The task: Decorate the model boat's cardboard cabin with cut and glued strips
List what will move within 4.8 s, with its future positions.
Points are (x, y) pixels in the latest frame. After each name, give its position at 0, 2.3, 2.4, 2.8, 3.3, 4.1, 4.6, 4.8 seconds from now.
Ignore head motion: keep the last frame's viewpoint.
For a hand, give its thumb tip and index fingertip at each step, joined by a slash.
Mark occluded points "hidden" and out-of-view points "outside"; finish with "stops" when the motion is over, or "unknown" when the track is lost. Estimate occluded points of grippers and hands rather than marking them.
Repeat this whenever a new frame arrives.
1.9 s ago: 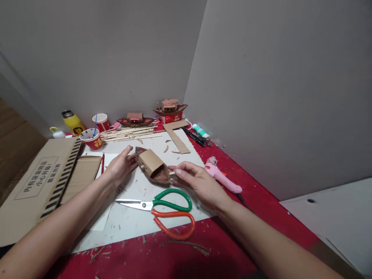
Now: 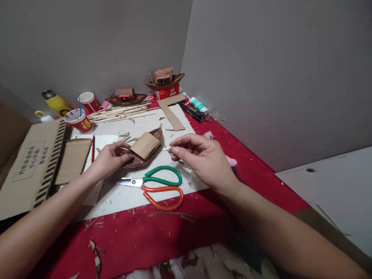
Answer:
short wooden stick piece: (167, 150) (137, 170) stops
pink hot glue gun: (230, 161) (188, 178) (183, 177) (168, 173) (168, 171) (170, 172) (171, 173) (187, 174)
left hand: (135, 156)/(132, 149) (137, 172)/(137, 172) stops
right hand: (170, 149)/(171, 147) (182, 187)/(171, 172) unknown

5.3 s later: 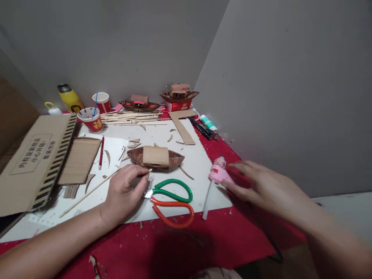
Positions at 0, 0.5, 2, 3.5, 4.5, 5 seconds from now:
short wooden stick piece: (149, 170) (152, 168) (158, 169) stops
pink hot glue gun: (221, 174) (222, 159) stops
left hand: (146, 176)/(149, 175) (149, 177)/(156, 174) (154, 171)/(160, 171) (154, 177)/(159, 176) stops
right hand: (221, 179)/(226, 172) (163, 154)/(156, 141) (163, 156)/(156, 144) stops

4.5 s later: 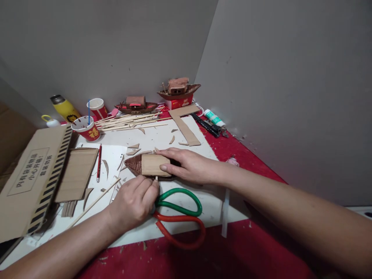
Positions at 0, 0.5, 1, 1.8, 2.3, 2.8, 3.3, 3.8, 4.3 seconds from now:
brown model boat with plain cardboard cabin roof: (153, 166) (153, 166) (153, 166) (153, 166) (153, 166) (156, 166) (156, 159) (139, 174) (138, 173)
short wooden stick piece: (156, 179) (157, 179) hidden hidden (155, 178) (155, 178) (150, 166) (121, 165) (121, 163)
left hand: (156, 189)/(159, 188) (156, 189)/(159, 187) (153, 184)/(157, 184) (153, 186)/(157, 184) (152, 188)/(154, 183) (124, 161)/(123, 163) (129, 158)/(142, 157) (125, 157)/(150, 158) (123, 156)/(147, 158)
right hand: (161, 167)/(154, 152) (161, 167)/(153, 153) (161, 167)/(153, 152) (161, 166)/(153, 152) (161, 165)/(156, 151) (164, 162)/(160, 150) (163, 151)/(164, 143) (157, 188)/(156, 160) (176, 199)/(167, 178)

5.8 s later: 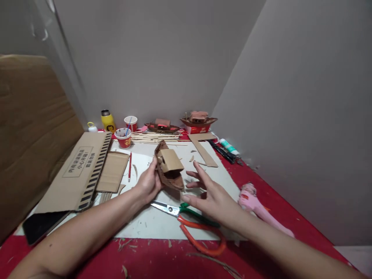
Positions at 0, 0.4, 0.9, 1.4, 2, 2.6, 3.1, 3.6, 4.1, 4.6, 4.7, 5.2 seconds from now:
brown model boat with plain cardboard cabin roof: (169, 166) (180, 171) (185, 177) stops
short wooden stick piece: hidden (178, 168) hidden hidden hidden (177, 179) (177, 179) (177, 179) (177, 179) (177, 179) (177, 179) hidden
scissors with green and orange handles: (189, 219) (189, 219) (189, 219) (189, 219) (189, 219) (189, 219) (189, 219) (189, 219) (186, 218) (188, 228) (195, 235) (227, 245)
corrugated cardboard strip: (105, 198) (105, 198) (105, 198) (105, 198) (136, 210) (180, 227) (180, 230) (179, 238) (150, 198) (147, 200) (147, 200) (153, 198)
left hand: (159, 158)/(169, 156) (168, 165)/(173, 163) (145, 155)/(143, 148) (106, 195)/(101, 198) (97, 210)/(96, 216) (168, 255)/(170, 258) (190, 242)/(181, 246) (190, 246)/(187, 253) (159, 200)/(153, 201) (151, 200)/(149, 202) (151, 201)/(146, 199) (156, 202)/(152, 195)
right hand: (184, 193)/(194, 160) (180, 186)/(195, 157) (193, 192)/(194, 160) (209, 255)/(198, 213) (191, 255)/(178, 231) (206, 240)/(185, 215) (208, 222)/(193, 217) (196, 231)/(192, 237) (209, 237)/(196, 217) (216, 245)/(211, 242) (223, 260)/(220, 257) outside/(221, 266)

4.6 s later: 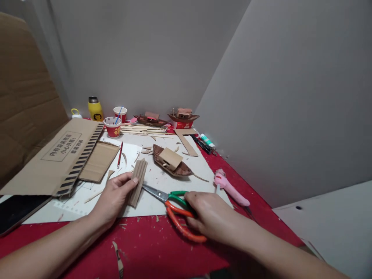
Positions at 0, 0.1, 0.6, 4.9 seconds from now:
scissors with green and orange handles: (173, 205) (179, 210) (209, 208) (223, 191)
corrugated cardboard strip: (137, 183) (138, 184) (147, 183) (141, 202)
left hand: (143, 178)/(140, 182) (143, 179)/(138, 180) (148, 179)/(143, 175) (144, 172)/(141, 176)
right hand: (197, 215)/(192, 214) (201, 226)/(199, 224) (204, 237)/(201, 224) (213, 191)/(200, 204)

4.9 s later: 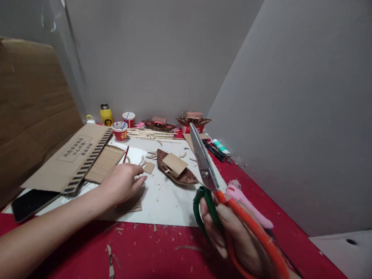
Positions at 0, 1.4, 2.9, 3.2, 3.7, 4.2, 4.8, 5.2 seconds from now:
scissors with green and orange handles: (224, 205) (193, 200) (189, 205) (190, 206) (190, 205) (192, 204) (178, 216) (173, 223)
small corrugated cardboard piece: (149, 167) (179, 146) (173, 156) (173, 157) (175, 163) (179, 170) (152, 189) (157, 162)
left hand: (145, 177)/(142, 180) (175, 149)/(169, 131) (176, 158)/(161, 148) (176, 155)/(162, 148) (175, 157)/(164, 153) (181, 165)/(168, 160) (154, 182)/(143, 180) (153, 157)/(145, 156)
right hand: (211, 204)/(199, 217) (199, 230)/(182, 208) (183, 212)/(189, 219) (184, 213)/(192, 222) (183, 214)/(187, 222) (185, 213)/(189, 221) (171, 222)/(185, 235) (179, 231)/(187, 233)

